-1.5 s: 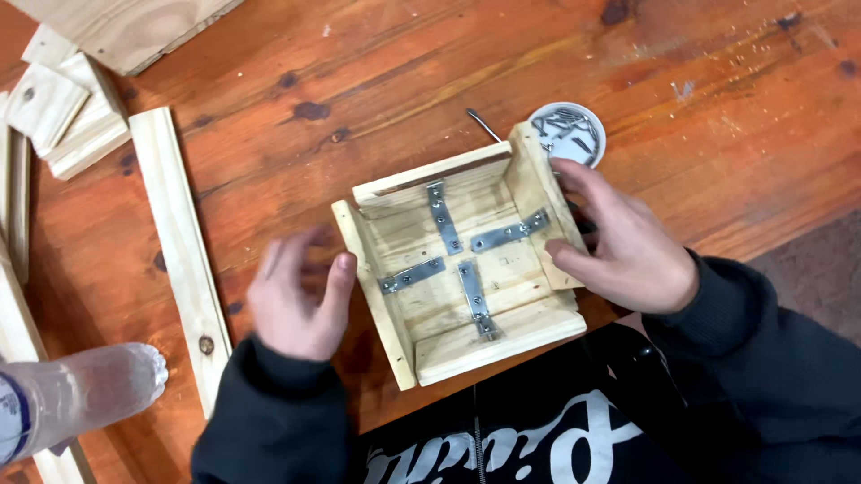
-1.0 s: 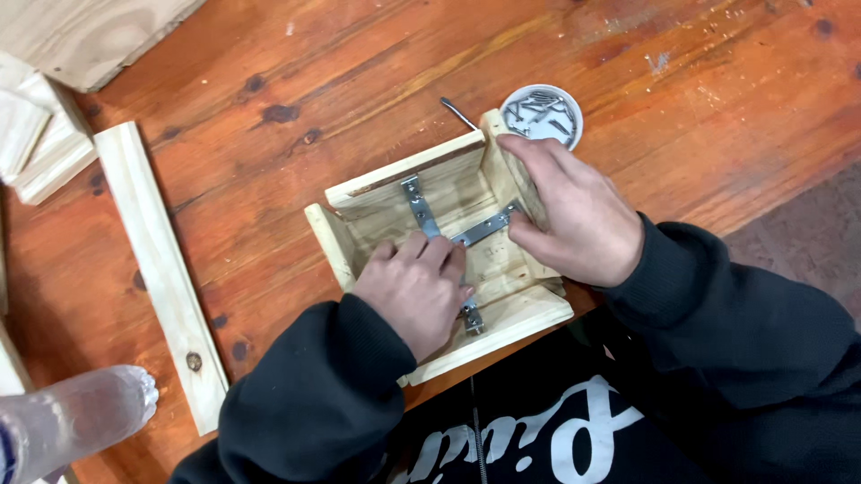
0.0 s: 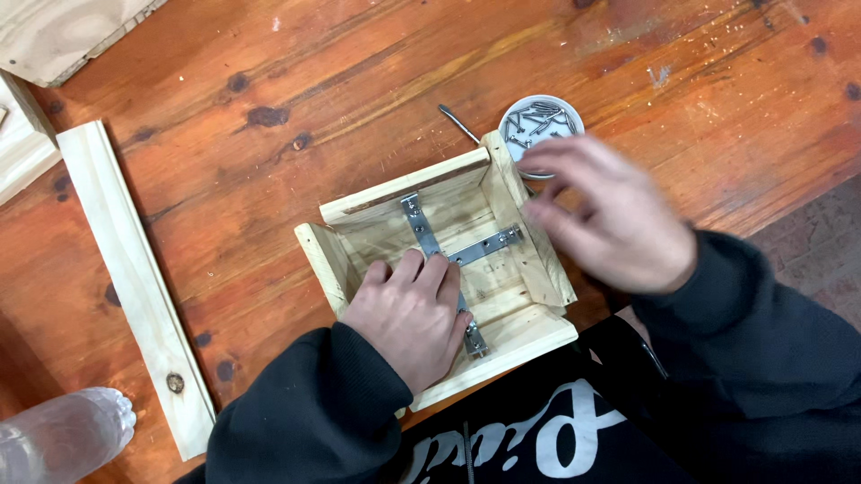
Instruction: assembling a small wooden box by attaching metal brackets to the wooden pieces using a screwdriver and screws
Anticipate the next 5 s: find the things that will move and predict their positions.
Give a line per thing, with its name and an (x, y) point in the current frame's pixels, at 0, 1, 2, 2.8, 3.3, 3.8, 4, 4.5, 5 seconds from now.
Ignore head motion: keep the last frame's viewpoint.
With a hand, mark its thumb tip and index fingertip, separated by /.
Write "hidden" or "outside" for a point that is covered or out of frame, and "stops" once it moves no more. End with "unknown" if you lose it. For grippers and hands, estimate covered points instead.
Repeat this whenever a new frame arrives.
green and black screwdriver: (460, 125) (460, 125) (460, 125) (460, 125) (460, 125) (460, 125) (460, 125) (621, 147) (628, 153)
left hand: (470, 315)/(445, 280) (472, 319)/(454, 272) (469, 318)/(445, 274) (445, 305)/(439, 291) (445, 308)/(439, 297) (451, 309)/(440, 296) (463, 313)/(443, 286) (469, 315)/(452, 269) (468, 312)/(451, 268)
right hand: (522, 222)/(512, 167) (542, 157)/(525, 151) (489, 273)/(498, 260) (490, 238)/(503, 253) (482, 229)/(495, 247) (480, 246)/(509, 252) (537, 194)/(556, 182) (625, 167)/(646, 137) (673, 151)/(838, 20)

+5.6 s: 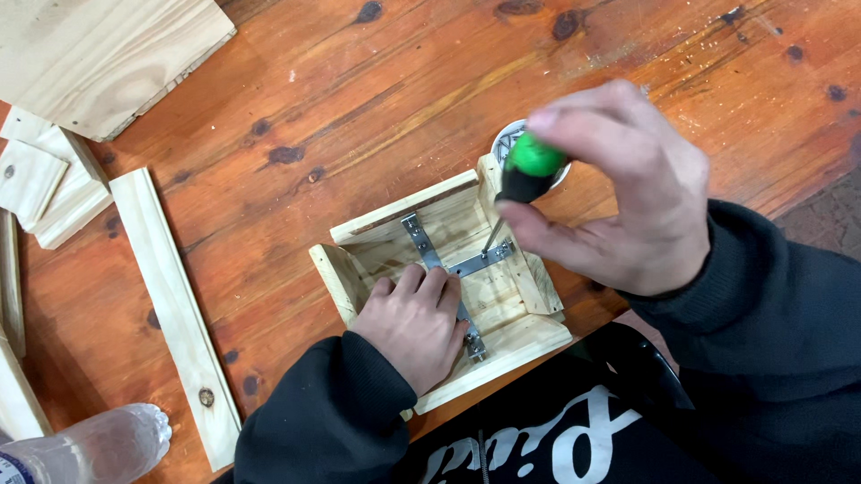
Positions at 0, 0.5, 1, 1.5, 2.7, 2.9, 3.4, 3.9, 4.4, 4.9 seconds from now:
green and black screwdriver: (522, 181) (516, 177) (515, 198) (492, 207) (514, 197) (519, 203) (501, 210) stops
right hand: (500, 191)/(548, 107) (487, 190)/(539, 114) (488, 227)/(534, 167) (487, 230)/(498, 183) (489, 217)/(525, 168) (507, 213)/(556, 160) (488, 234)/(521, 193) (512, 214)/(536, 171) (491, 234)/(526, 189) (500, 227)/(539, 183)

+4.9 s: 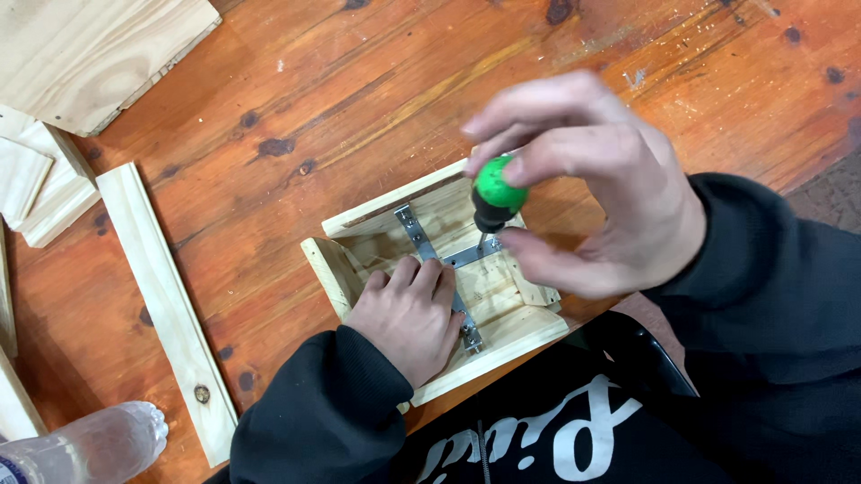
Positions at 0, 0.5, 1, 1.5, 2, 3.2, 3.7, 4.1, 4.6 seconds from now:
green and black screwdriver: (495, 200) (491, 197) (501, 214) (494, 208) (493, 184) (505, 176) (504, 186) (507, 181) (624, 144)
right hand: (488, 218)/(526, 171) (469, 225)/(496, 180) (490, 233)/(520, 181) (478, 239)/(493, 192) (472, 203)/(513, 146) (495, 199)/(521, 122) (510, 208)/(510, 159) (510, 219)/(517, 154) (612, 199)/(726, 99)

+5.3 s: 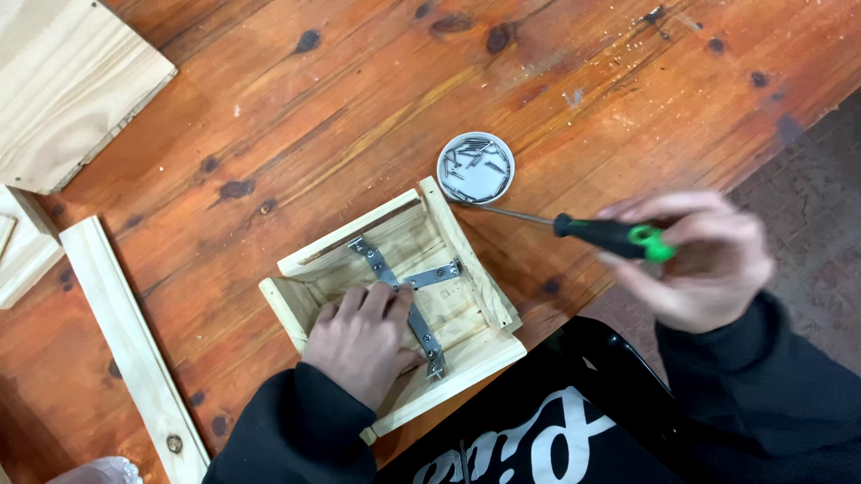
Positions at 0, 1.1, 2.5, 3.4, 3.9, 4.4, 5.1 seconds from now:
green and black screwdriver: (585, 230) (490, 253) (496, 266) stops
wooden box with metal brackets: (394, 298) (374, 285) (378, 288) (382, 289) (375, 289) stops
small metal screw: hidden hidden (411, 222) (381, 270) hidden hidden hidden
left hand: (422, 356)/(404, 292) (400, 345)/(391, 286) (389, 341)/(386, 290) (394, 343)/(388, 291) stops
right hand: (603, 260)/(662, 235) (491, 266)/(496, 251) (419, 217)/(402, 212) (393, 267)/(374, 278) (473, 183)/(466, 180) (504, 208)/(489, 204) (472, 214)/(465, 214)

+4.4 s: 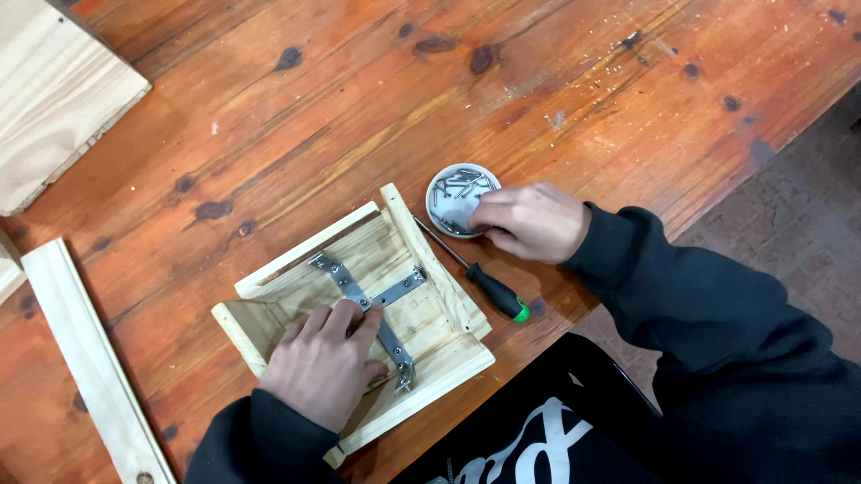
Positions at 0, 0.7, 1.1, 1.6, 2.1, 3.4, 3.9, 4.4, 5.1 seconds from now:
green and black screwdriver: (483, 280) (483, 280) (483, 280) (483, 280) (483, 280) (483, 280) (483, 280) (476, 283) (552, 176)
small metal screw: hidden hidden hidden (430, 260) (435, 255) hidden (381, 297) stops
left hand: (380, 370)/(374, 310) (381, 370)/(375, 310) (381, 371)/(374, 311) (381, 369)/(372, 308) (381, 371)/(372, 310) (373, 355)/(365, 334) (372, 358)/(369, 318) (369, 350)/(368, 304) (377, 356)/(370, 300)
right hand: (490, 230)/(475, 226) (458, 235)/(451, 235) (459, 222)/(458, 224) (426, 257)/(444, 253) (434, 247)/(441, 249) (383, 300)/(387, 287) (367, 297)/(380, 292) (481, 303)/(480, 267) (540, 180)/(549, 124)

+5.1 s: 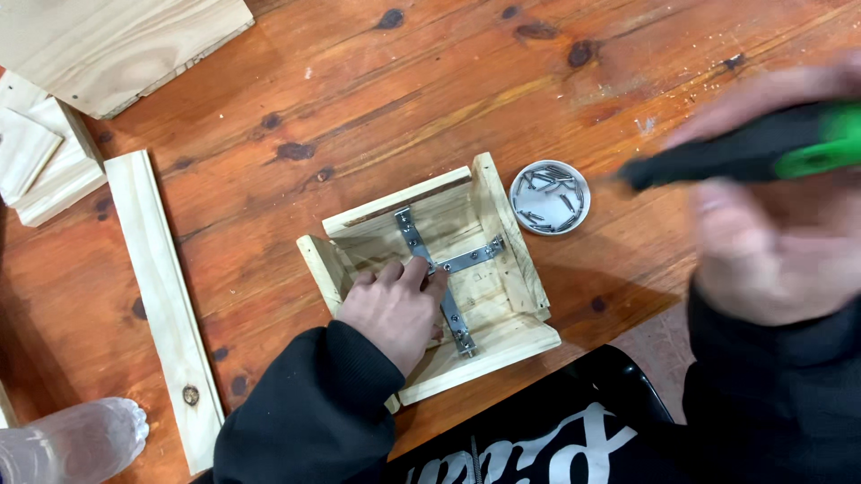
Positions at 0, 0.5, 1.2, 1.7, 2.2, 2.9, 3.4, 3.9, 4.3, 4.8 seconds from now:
green and black screwdriver: (720, 157) (493, 202) (432, 223) (451, 234) (465, 251) (454, 258) (449, 239) (459, 251) (462, 239) (456, 250)
left hand: (435, 322)/(439, 267) (429, 307)/(437, 270) (424, 299)/(434, 273) (424, 303)/(435, 275) (432, 316)/(433, 279) (424, 301)/(434, 275) (430, 313)/(434, 279) (425, 301)/(436, 273) (433, 326)/(431, 277) (423, 300)/(426, 294)
right hand: (710, 158)/(721, 108) (497, 207)/(486, 127) (411, 245)/(401, 184) (431, 259)/(449, 204) (444, 275)/(471, 223) (460, 271)/(442, 232) (459, 268)/(459, 212) (467, 270)/(450, 229) (440, 277)/(473, 242) (439, 278)/(469, 227)

